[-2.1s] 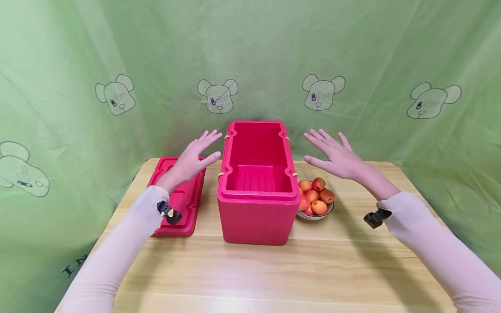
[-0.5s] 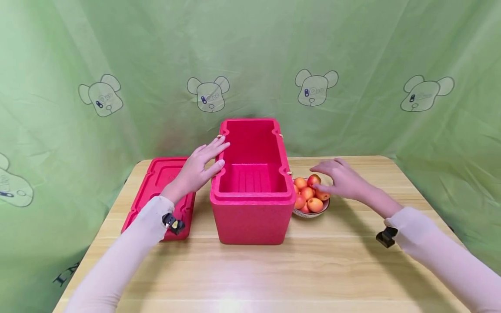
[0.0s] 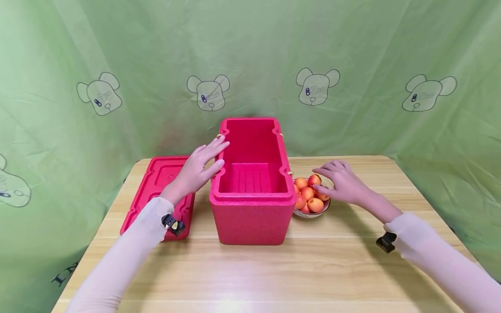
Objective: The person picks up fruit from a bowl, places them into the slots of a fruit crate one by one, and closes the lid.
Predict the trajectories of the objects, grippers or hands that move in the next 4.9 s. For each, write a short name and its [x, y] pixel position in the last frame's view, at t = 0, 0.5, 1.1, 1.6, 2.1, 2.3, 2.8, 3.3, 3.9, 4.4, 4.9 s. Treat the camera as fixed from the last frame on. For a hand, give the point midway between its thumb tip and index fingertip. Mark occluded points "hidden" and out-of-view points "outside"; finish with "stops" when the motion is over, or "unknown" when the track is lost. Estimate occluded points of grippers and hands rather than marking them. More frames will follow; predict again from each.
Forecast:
red-orange fruit: [315, 181] [315, 181] [314, 179] [315, 154] [298, 125] [285, 128] [259, 158] [255, 165] [251, 179] [248, 191] [248, 191]
right hand: [325, 179] [324, 180] [323, 179] [325, 154] [309, 126] [295, 129] [268, 160] [266, 167] [267, 161] [304, 149] [328, 174]

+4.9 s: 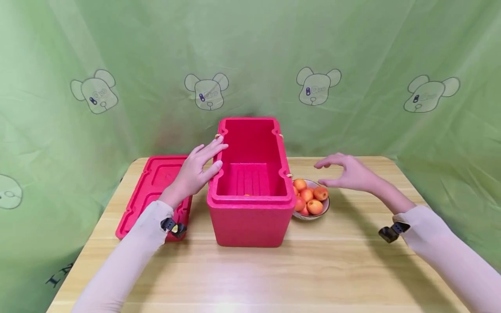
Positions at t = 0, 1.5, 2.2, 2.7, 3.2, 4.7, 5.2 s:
orange fruit: [320, 193] [320, 191] [320, 171] [316, 146] [300, 133] [250, 139] [252, 147]
right hand: [328, 175] [329, 191] [331, 171] [326, 147] [312, 135] [262, 142] [263, 149]

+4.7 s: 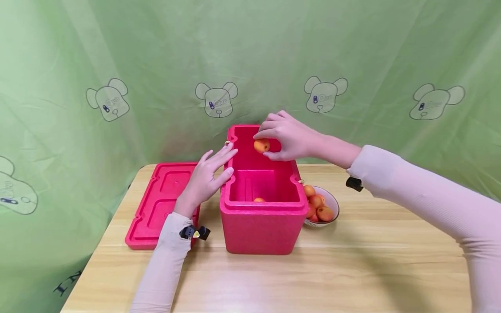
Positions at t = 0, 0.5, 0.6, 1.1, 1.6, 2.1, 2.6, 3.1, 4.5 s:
orange fruit: [261, 145] [262, 152] [262, 152] [256, 172] stops
orange fruit: [325, 214] [325, 214] [325, 214] [325, 214] [325, 214] [325, 214] [325, 214] [325, 214] [328, 193]
right hand: [272, 148] [273, 154] [273, 155] [273, 154] [284, 147] [316, 148] [327, 174] [330, 198] [336, 195]

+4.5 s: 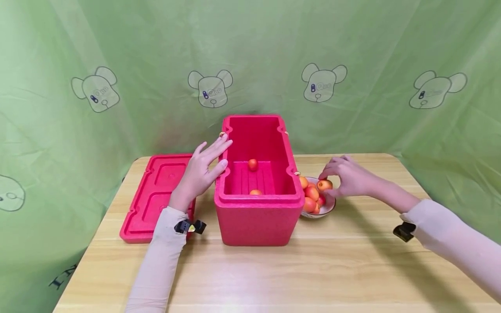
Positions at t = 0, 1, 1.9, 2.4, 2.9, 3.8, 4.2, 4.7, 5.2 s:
orange fruit: [325, 186] [316, 139] [268, 139] [254, 154] [256, 161] [238, 179] stops
right hand: [334, 187] [326, 141] [279, 140] [265, 155] [267, 163] [273, 154] [297, 141] [319, 155] [317, 177]

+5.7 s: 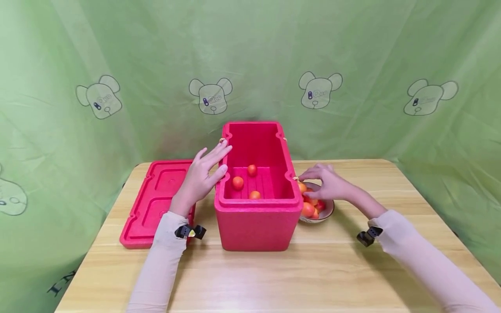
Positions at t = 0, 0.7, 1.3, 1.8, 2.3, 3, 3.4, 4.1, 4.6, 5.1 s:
orange fruit: [302, 188] [302, 188] [304, 187] [307, 180] [311, 169] [305, 142] [284, 146] [272, 158] [265, 165] [261, 166]
right hand: [313, 188] [312, 188] [312, 187] [318, 180] [323, 170] [318, 143] [298, 146] [285, 159] [276, 167] [271, 168]

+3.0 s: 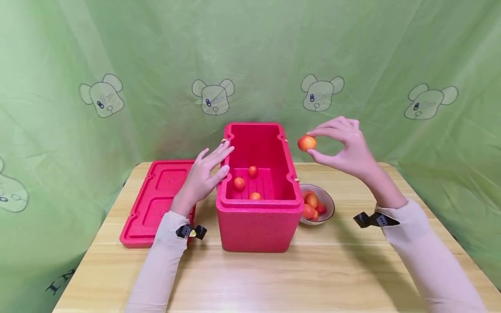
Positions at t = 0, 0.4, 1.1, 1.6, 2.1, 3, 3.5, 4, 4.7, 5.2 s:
orange fruit: [307, 143] [286, 147] [274, 159] [267, 166] [263, 167] [269, 198] stops
right hand: [320, 145] [300, 148] [287, 160] [278, 168] [273, 169] [283, 165] [316, 160] [324, 188] [321, 199] [319, 197]

